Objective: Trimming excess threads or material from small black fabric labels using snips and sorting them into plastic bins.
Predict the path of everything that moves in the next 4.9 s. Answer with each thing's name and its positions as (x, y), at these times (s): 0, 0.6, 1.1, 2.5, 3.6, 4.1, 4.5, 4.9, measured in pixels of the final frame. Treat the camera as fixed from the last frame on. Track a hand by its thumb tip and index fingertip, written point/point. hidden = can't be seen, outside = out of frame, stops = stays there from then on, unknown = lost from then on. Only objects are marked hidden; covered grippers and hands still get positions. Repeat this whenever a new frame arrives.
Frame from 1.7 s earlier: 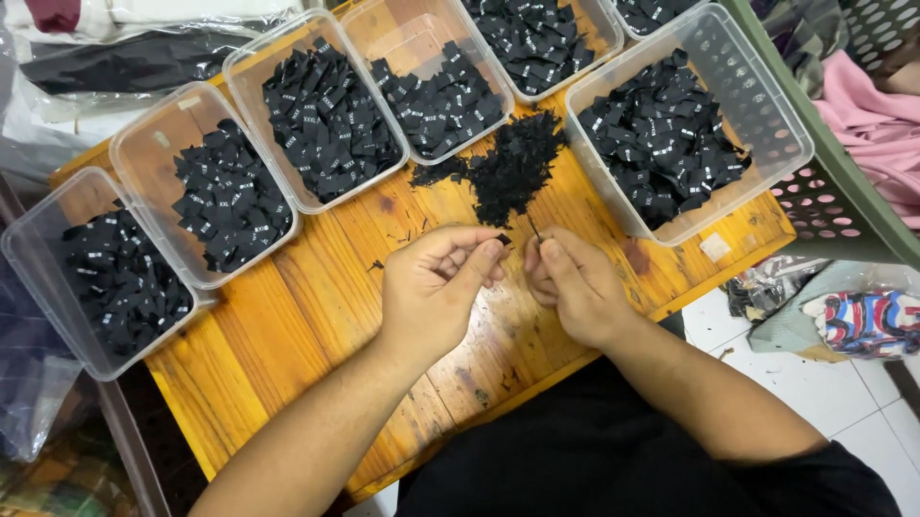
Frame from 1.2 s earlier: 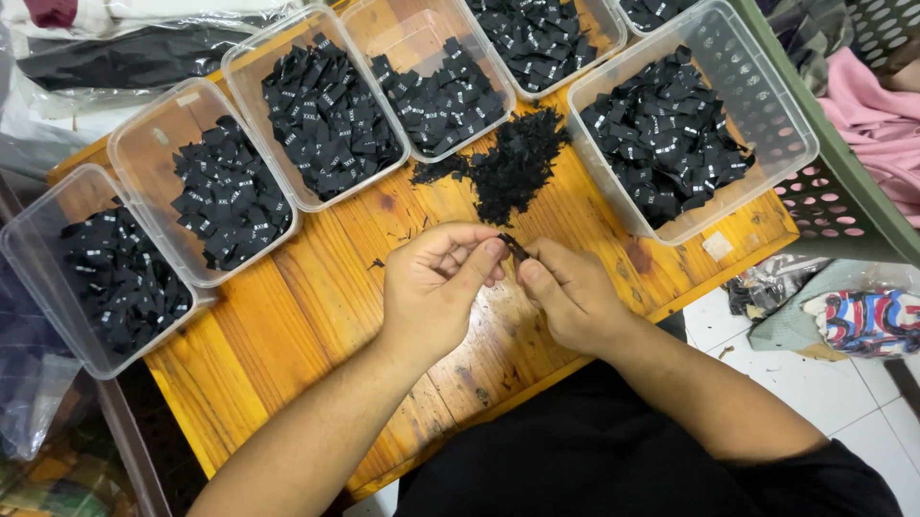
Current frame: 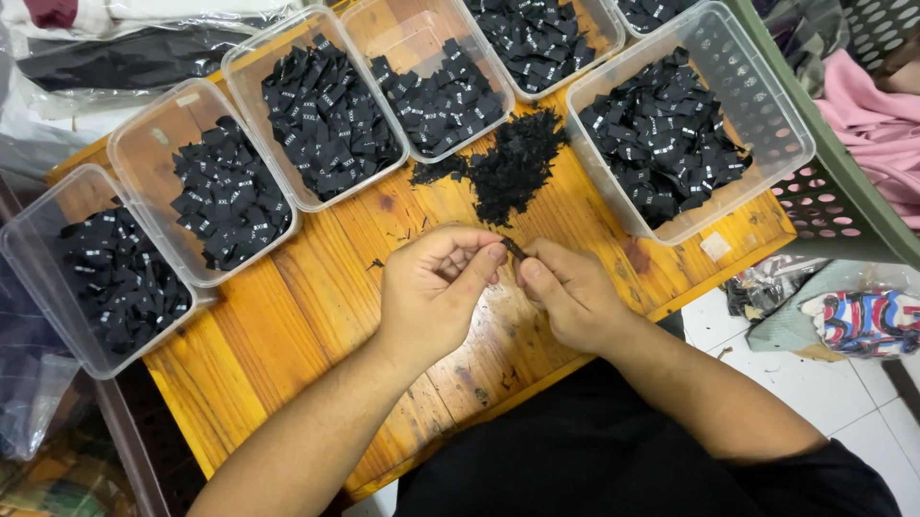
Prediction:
black thread snips: (517, 253) (518, 251) (518, 252) (552, 244) (630, 319) (707, 115) (690, 117) (709, 110)
small black fabric label: (505, 241) (505, 241) (504, 242) (471, 204) hidden hidden hidden hidden
left hand: (493, 250)/(499, 239) (494, 250)/(500, 239) (494, 248)/(501, 239) (464, 224)/(471, 203) (221, 212)/(214, 164) (507, 336)/(512, 307) (511, 335)/(521, 305) (511, 339)/(486, 347)
right hand: (531, 256)/(518, 292) (532, 254)/(518, 290) (532, 258)/(516, 293) (559, 233)/(526, 256) (596, 321)/(580, 311) (686, 132)/(681, 111) (670, 134)/(670, 127) (683, 129)/(680, 121)

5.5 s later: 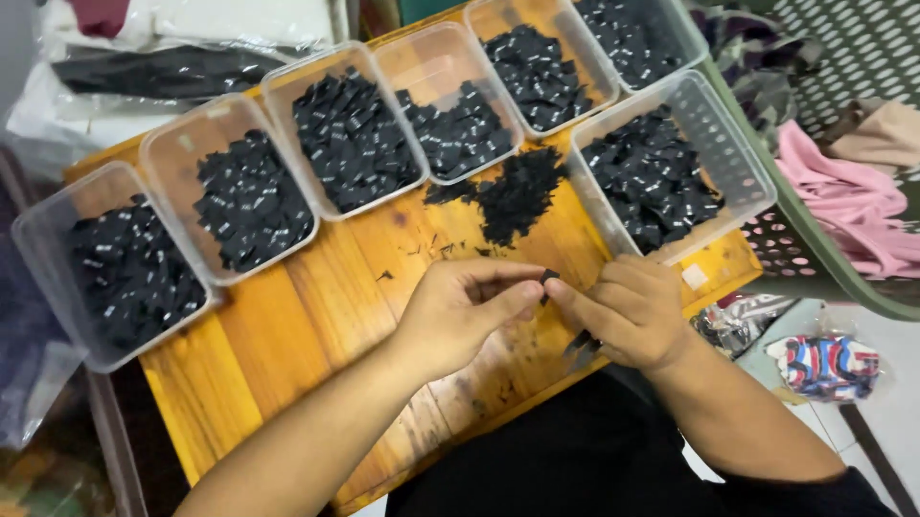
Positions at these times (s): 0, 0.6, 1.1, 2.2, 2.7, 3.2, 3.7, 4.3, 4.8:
black thread snips: (582, 346) (595, 280) (591, 274) (537, 296) (538, 294) (537, 293) (538, 293) (536, 288) (574, 270)
small black fabric label: (549, 279) (527, 272) (534, 278) (524, 274) (529, 275) (529, 279) stops
left hand: (537, 289)/(545, 269) (517, 288)/(527, 268) (523, 294)/(529, 272) (517, 274)/(522, 269) (519, 275)/(525, 271) (524, 280)/(527, 276) (523, 280)/(526, 277) (521, 278)/(527, 276) (499, 275)/(526, 269)
right hand: (592, 340)/(552, 287) (550, 275)/(546, 256) (545, 273)/(544, 271) (545, 298)/(525, 327) (543, 297)/(526, 328) (545, 298)/(527, 327) (545, 296)/(524, 324) (545, 294)/(530, 326) (557, 281)/(541, 278)

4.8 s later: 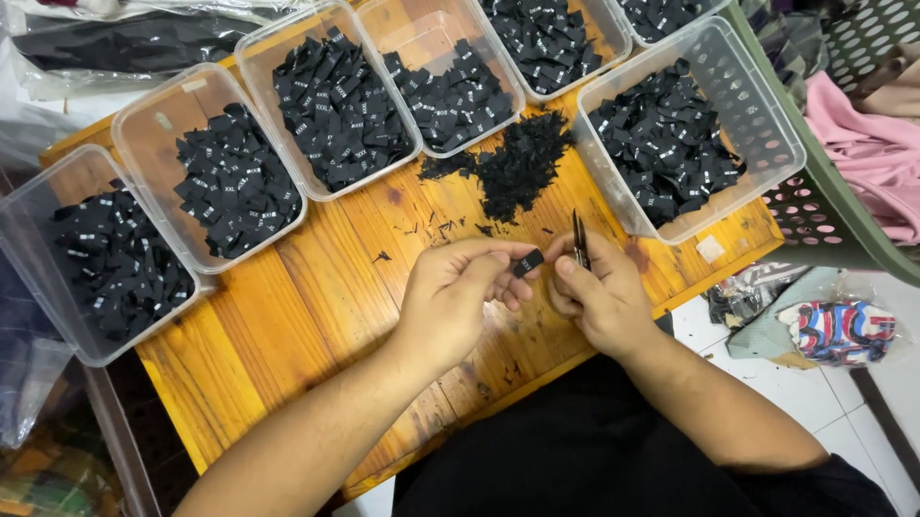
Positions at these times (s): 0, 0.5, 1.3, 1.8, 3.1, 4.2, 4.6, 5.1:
black thread snips: (581, 247) (589, 254) (575, 268) (582, 266) (561, 277) (543, 278) (541, 276) (547, 270)
left hand: (500, 256)/(530, 249) (533, 284)/(540, 254) (521, 268)/(527, 233) (521, 279)/(524, 213) (518, 262)/(527, 259) (525, 266)/(529, 267) stops
right hand: (563, 259)/(546, 256) (548, 264)/(548, 257) (537, 283)/(539, 274) (542, 277)/(543, 270) (572, 269)/(536, 299) (554, 281)/(538, 322) (550, 279)/(538, 324) (560, 269)/(542, 311)

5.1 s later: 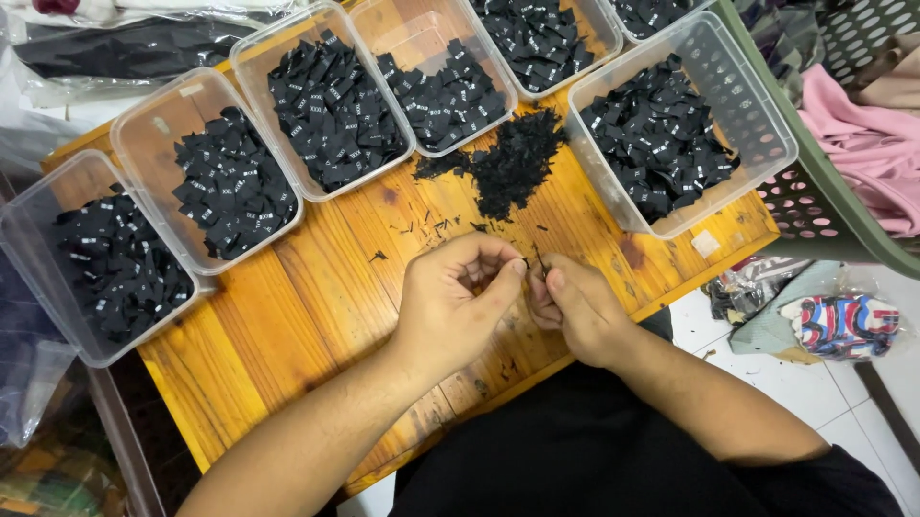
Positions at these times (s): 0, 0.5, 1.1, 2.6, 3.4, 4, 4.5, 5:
black thread snips: (542, 266) (535, 271) (542, 266) (582, 240) (727, 120) (662, 134) (668, 134) (683, 212)
left hand: (518, 262)/(522, 261) (525, 265)/(524, 269) (522, 265)/(526, 266) (343, 150)/(353, 136) (498, 273)/(528, 269) (506, 276)/(541, 279) (499, 267)/(546, 277) (513, 266)/(542, 257)
right hand: (554, 265)/(538, 306) (545, 272)/(532, 316) (554, 267)/(535, 310) (560, 249)/(546, 247) (705, 138)/(697, 115) (629, 169)/(647, 126) (644, 154)/(648, 138) (596, 221)/(601, 208)

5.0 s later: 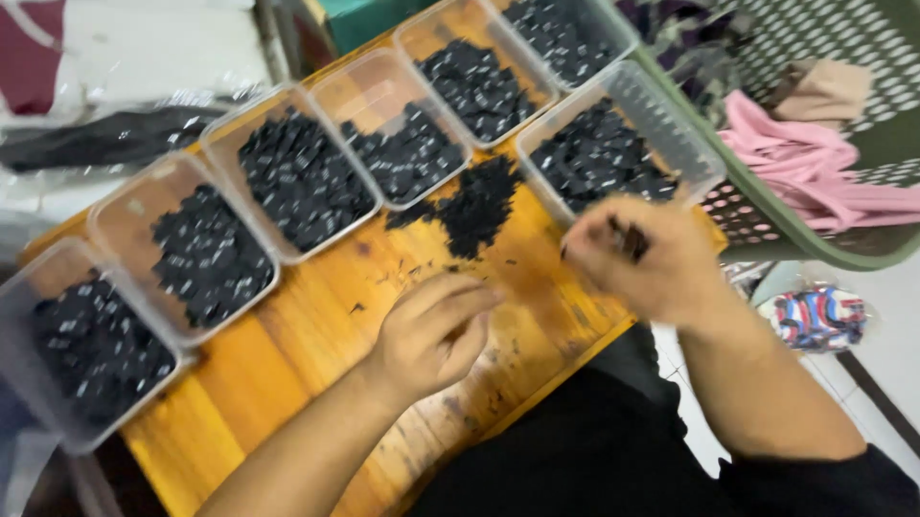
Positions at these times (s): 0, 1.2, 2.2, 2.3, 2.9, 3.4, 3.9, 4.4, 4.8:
black thread snips: (630, 238) (553, 275) (539, 269) (527, 277) (496, 278) stops
small black fabric label: (565, 253) (489, 290) (485, 276) (479, 275) (475, 272) (482, 280) stops
left hand: (482, 306)/(508, 295) (481, 289)/(490, 273) (476, 283)/(479, 272) (469, 279)/(473, 270) (466, 277)/(470, 266) (474, 285)/(480, 277) stops
right hand: (555, 254)/(557, 242) (510, 282)/(501, 276) (507, 274)/(498, 260) (534, 265)/(500, 261) (501, 291)/(493, 293) (501, 298)/(498, 296) (500, 291)/(493, 299) (502, 291)/(497, 303) (508, 283)/(500, 300)

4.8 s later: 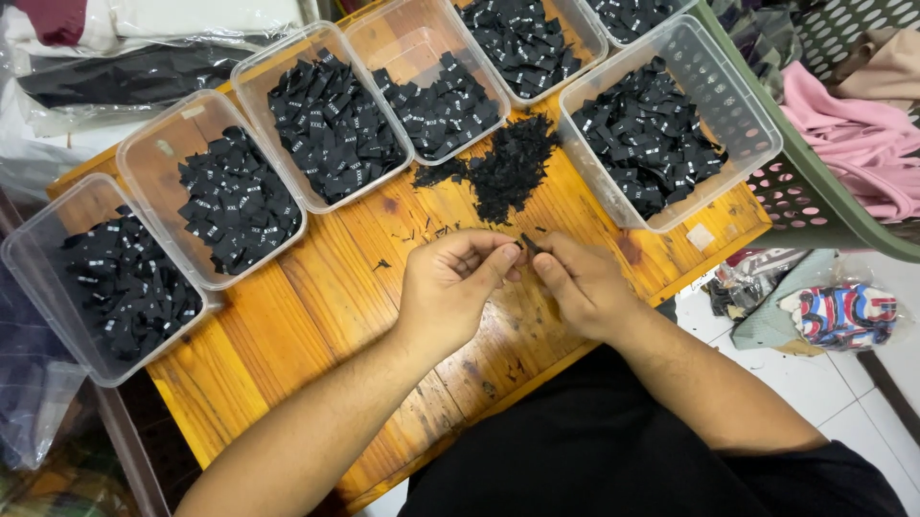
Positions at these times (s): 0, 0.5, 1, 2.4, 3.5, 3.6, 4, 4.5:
black thread snips: (532, 247) (528, 253) (528, 252) (528, 251) (529, 253) (529, 252) (533, 249) (560, 253)
small black fabric label: (519, 244) (517, 246) (518, 247) (514, 242) (516, 244) (516, 243) (518, 246) (519, 264)
left hand: (513, 251)/(516, 244) (514, 253)/(516, 244) (514, 253)/(517, 246) (509, 247)/(513, 238) (512, 254)/(515, 242) (511, 253)/(515, 241) (509, 251)/(512, 240) (523, 269)/(523, 240)

